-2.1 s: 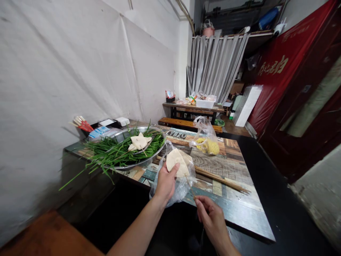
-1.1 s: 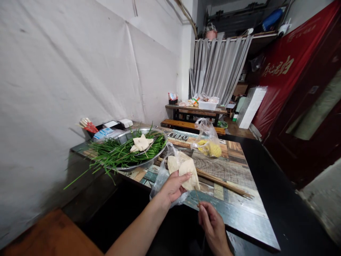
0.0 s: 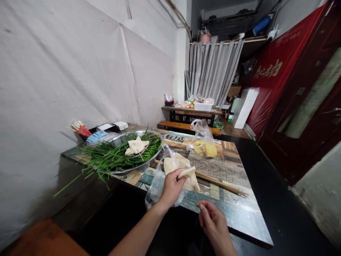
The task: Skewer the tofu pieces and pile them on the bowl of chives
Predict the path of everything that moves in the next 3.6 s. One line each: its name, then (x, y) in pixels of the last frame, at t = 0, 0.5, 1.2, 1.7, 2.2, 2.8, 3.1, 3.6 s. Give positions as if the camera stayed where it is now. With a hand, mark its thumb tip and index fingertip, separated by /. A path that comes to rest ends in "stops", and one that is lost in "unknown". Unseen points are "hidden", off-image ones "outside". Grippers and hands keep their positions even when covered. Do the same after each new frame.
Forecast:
pale tofu slice: (190, 178) (188, 181) (191, 175) (181, 175) (170, 163) (131, 149) stops
bamboo skewer: (197, 198) (197, 202) (198, 192) (187, 200) (175, 181) hidden hidden hidden
clear plastic bag of tofu: (160, 181) (160, 181) (160, 181) (160, 181) (160, 181) (160, 181) (165, 182) (181, 176)
left hand: (189, 176)/(191, 171) (184, 169)/(186, 172) (189, 168)/(191, 167) (176, 167)/(178, 166) (161, 169)/(165, 167) (153, 188)/(156, 184) (165, 174)/(168, 172) (179, 170)/(179, 171)
right hand: (200, 204)/(196, 206) (199, 210)/(195, 207) (196, 191)/(193, 196) unknown

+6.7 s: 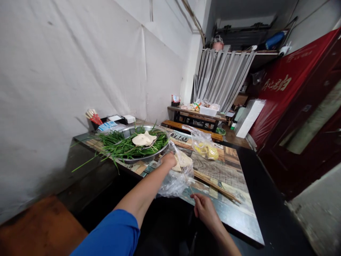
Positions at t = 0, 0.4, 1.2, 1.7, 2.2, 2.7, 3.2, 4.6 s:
pale tofu slice: hidden (168, 157) (174, 154) (175, 159) (176, 163) (174, 159) stops
bamboo skewer: hidden (191, 198) (195, 196) (198, 194) (192, 196) (192, 196) (191, 194) (194, 200)
left hand: (177, 157)/(175, 155) (171, 158)/(172, 156) (176, 152)/(175, 147) (176, 153)/(178, 152) (175, 161)/(176, 162) (174, 160)/(175, 157) (176, 155)/(176, 152) (176, 156)/(177, 154)
right hand: (193, 194)/(189, 197) (194, 207)/(187, 209) unknown

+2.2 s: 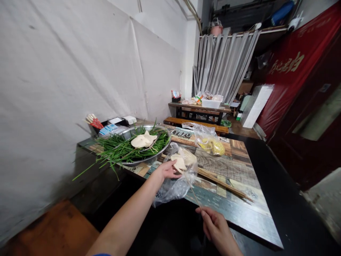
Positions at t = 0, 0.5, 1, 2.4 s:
pale tofu slice: (178, 163) (176, 159) (174, 157) (176, 159)
left hand: (177, 161)/(179, 162) (176, 160)/(177, 157) (176, 156)/(176, 152) (176, 157)/(177, 154)
right hand: (200, 209)/(196, 213) (199, 209)/(194, 213) (199, 211)/(191, 214) (203, 221)/(196, 220)

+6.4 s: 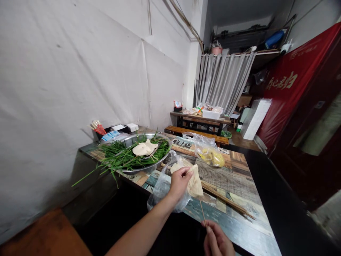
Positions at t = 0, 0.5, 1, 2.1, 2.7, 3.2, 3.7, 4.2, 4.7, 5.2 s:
pale tofu slice: (194, 181) (193, 184) (196, 183) (188, 178) (195, 190) (153, 139) (143, 148) (143, 151) stops
bamboo skewer: hidden (202, 212) (202, 210) (200, 207) (202, 208) (155, 157) hidden hidden hidden hidden
bundle of bamboo skewers: (223, 199) (223, 199) (223, 199) (223, 199) (223, 199) (223, 199) (217, 191) (230, 191) (235, 195) (228, 196)
left hand: (194, 172)/(195, 169) (192, 170)/(191, 170) (197, 171)/(195, 172) (187, 162)/(189, 166) (192, 175)/(194, 177) (153, 141)/(154, 141) (147, 141)/(147, 143) (215, 196)/(217, 194) (222, 196)/(221, 195) (234, 191)/(231, 197)

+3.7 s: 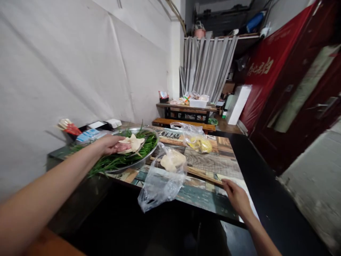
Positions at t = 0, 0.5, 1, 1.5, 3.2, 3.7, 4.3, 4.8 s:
bamboo skewer: hidden hidden hidden hidden hidden (181, 172) (191, 193) (190, 192)
bundle of bamboo skewers: (205, 176) (217, 174) (221, 176) (215, 178) (217, 182) stops
clear plastic bag of tofu: (164, 178) (164, 178) (164, 178) (164, 178) (167, 178) (153, 182) stops
left hand: (127, 138)/(129, 139) (203, 181)/(205, 179) (210, 180)/(209, 179) (220, 174)/(217, 180) unknown
right hand: (223, 184)/(219, 183) (234, 187)/(232, 190) (216, 168)/(218, 170) (213, 165)/(212, 169) (181, 173)/(181, 178) (185, 178)/(182, 174) (197, 212)/(192, 205) (196, 207)/(190, 202)

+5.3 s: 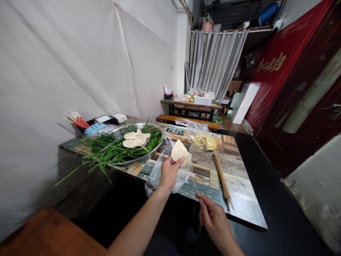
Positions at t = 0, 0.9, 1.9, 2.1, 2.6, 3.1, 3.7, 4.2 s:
pale tofu slice: (181, 153) (184, 162) (190, 165) (194, 167) (191, 170) (193, 170) (190, 166) (179, 157)
bamboo skewer: (196, 187) (196, 188) (201, 190) (202, 190) (201, 191) (201, 190) (200, 187) (187, 183)
left hand: (185, 159)/(182, 153) (188, 161)/(186, 157) (194, 162)/(194, 162) (199, 167)/(199, 168) (191, 159)/(191, 160) (193, 162)/(191, 161) (188, 156)/(190, 157) (175, 152)/(176, 151)
right hand: (199, 200)/(194, 195) (201, 204)/(196, 197) (204, 201)/(197, 199) (204, 197)/(198, 195) (203, 201)/(197, 195) (203, 199)/(197, 195) (202, 195)/(197, 195) (193, 195)/(188, 191)

